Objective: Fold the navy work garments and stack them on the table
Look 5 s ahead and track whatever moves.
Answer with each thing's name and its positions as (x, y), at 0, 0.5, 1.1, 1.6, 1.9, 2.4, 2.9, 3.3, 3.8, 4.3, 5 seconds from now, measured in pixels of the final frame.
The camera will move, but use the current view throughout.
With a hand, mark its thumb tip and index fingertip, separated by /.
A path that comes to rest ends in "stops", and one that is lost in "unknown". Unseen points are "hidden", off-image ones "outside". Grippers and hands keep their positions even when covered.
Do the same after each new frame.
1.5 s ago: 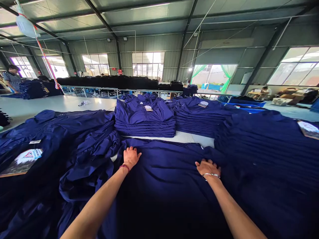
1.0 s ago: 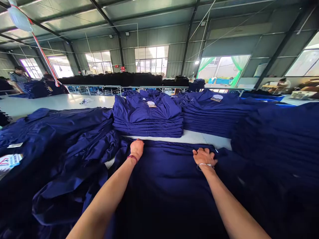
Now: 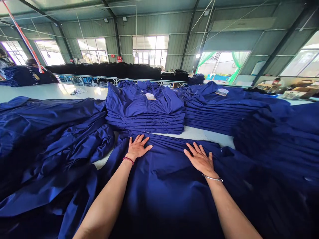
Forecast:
navy work jacket: (167, 187) (168, 187) (169, 189) (167, 189) (168, 189) (168, 188) (169, 190) (174, 218) (181, 236) outside outside
left hand: (153, 146)/(149, 138) (139, 139)/(133, 134) (156, 147)/(151, 139) (156, 147)/(151, 138) unknown
right hand: (186, 150)/(188, 144) (185, 149)/(186, 144) (184, 150)/(184, 144) (186, 147)/(186, 142) (187, 146)/(185, 141) (186, 147)/(185, 141) (185, 148)/(185, 143) (180, 196)/(183, 179) (162, 209)/(164, 186) (117, 230)/(124, 197) outside/(92, 221)

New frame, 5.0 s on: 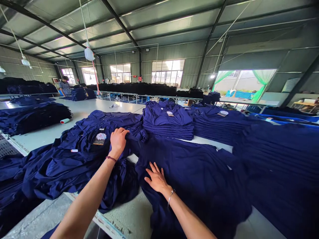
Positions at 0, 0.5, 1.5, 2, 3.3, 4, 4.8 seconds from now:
navy work jacket: (187, 186) (189, 193) (184, 192) (186, 192) (183, 189) (182, 189) (188, 191)
left hand: (122, 136)/(129, 132) (178, 151)/(178, 136) (139, 171)/(151, 161) (145, 171)/(155, 167) (170, 180)/(171, 166) (174, 180)/(170, 165) (148, 180)/(155, 166)
right hand: (145, 179)/(145, 170) (148, 193)/(145, 179) (212, 177)/(215, 173) (221, 174)/(218, 163) (189, 174)/(187, 165) (189, 179)/(190, 170) (178, 185)/(173, 171)

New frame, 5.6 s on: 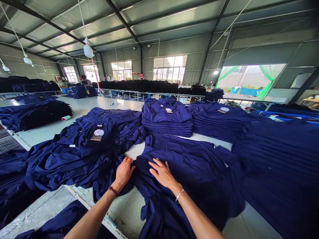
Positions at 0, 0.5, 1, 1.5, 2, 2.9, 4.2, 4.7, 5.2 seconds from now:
navy work jacket: (183, 185) (185, 180) (185, 178) (183, 176) (184, 179) (177, 183) (174, 173) (172, 171) (172, 175)
left hand: (133, 167)/(133, 164) (129, 170)/(132, 166) (128, 166)/(133, 164) (130, 170)/(137, 167) (145, 165)/(150, 159) (152, 183)/(155, 164) (211, 189)/(207, 176) (205, 147)/(200, 147) unknown
right hand: (151, 170)/(149, 163) (142, 159)/(139, 158) (143, 154)/(145, 162) (145, 159)/(146, 155) (155, 159)/(155, 156) (190, 173)/(192, 167) (215, 159)/(215, 157) (201, 163)/(197, 152) (196, 179)/(190, 173)

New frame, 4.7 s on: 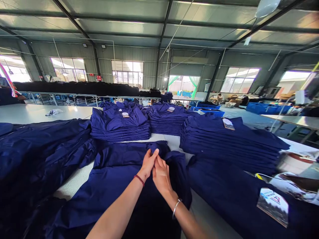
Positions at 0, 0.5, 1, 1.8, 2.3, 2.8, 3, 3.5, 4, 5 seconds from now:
navy work jacket: (127, 189) (127, 195) (126, 198) (127, 198) (133, 189) (134, 184) (135, 184) (136, 182) (135, 185) (134, 212)
right hand: (156, 167)/(152, 155) (152, 189)/(146, 184) (174, 194)/(169, 185) (180, 184)/(176, 183) (173, 177)/(167, 175) (164, 162)/(162, 158) (166, 160)/(165, 162) (160, 185)/(161, 172) (157, 188)/(159, 176) (178, 200)/(180, 193)

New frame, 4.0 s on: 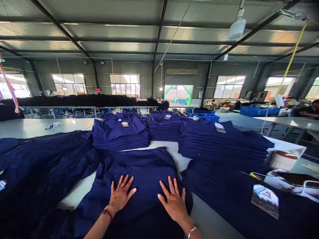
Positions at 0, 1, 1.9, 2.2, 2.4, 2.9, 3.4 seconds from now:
navy work jacket: (137, 193) (137, 220) (138, 222) (137, 223) (137, 223) (137, 221) (132, 216)
left hand: (135, 189)/(133, 177) (132, 189)/(134, 185) (132, 189)/(135, 185) (130, 187)/(132, 185) (130, 187)/(132, 185) (136, 192)/(136, 180) (175, 185)/(180, 184)
right hand: (159, 194)/(160, 181) (180, 203)/(181, 197) (190, 204)/(188, 200) (192, 206)/(188, 202) (194, 207)/(189, 201) (194, 204)/(191, 201) (184, 209)/(187, 199)

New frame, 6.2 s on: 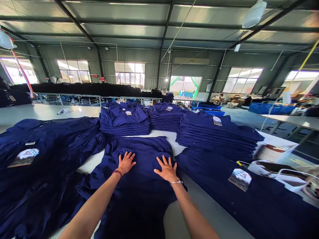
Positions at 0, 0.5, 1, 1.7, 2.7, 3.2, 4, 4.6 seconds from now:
navy work jacket: (140, 182) (140, 182) (138, 183) (136, 190) (133, 198) (132, 200) (137, 173) (136, 176)
left hand: (135, 162)/(135, 155) (134, 164)/(132, 157) (133, 164)/(131, 157) (120, 175)/(119, 166) outside/(119, 228) (119, 219)/(120, 215) (124, 188)/(123, 171) (102, 192)/(112, 178)
right hand: (157, 169)/(157, 159) (157, 168)/(159, 160) (157, 167)/(158, 159) (152, 184)/(153, 174) (143, 237)/(139, 227) (142, 224)/(140, 224) (145, 186)/(152, 173) (160, 182)/(161, 177)

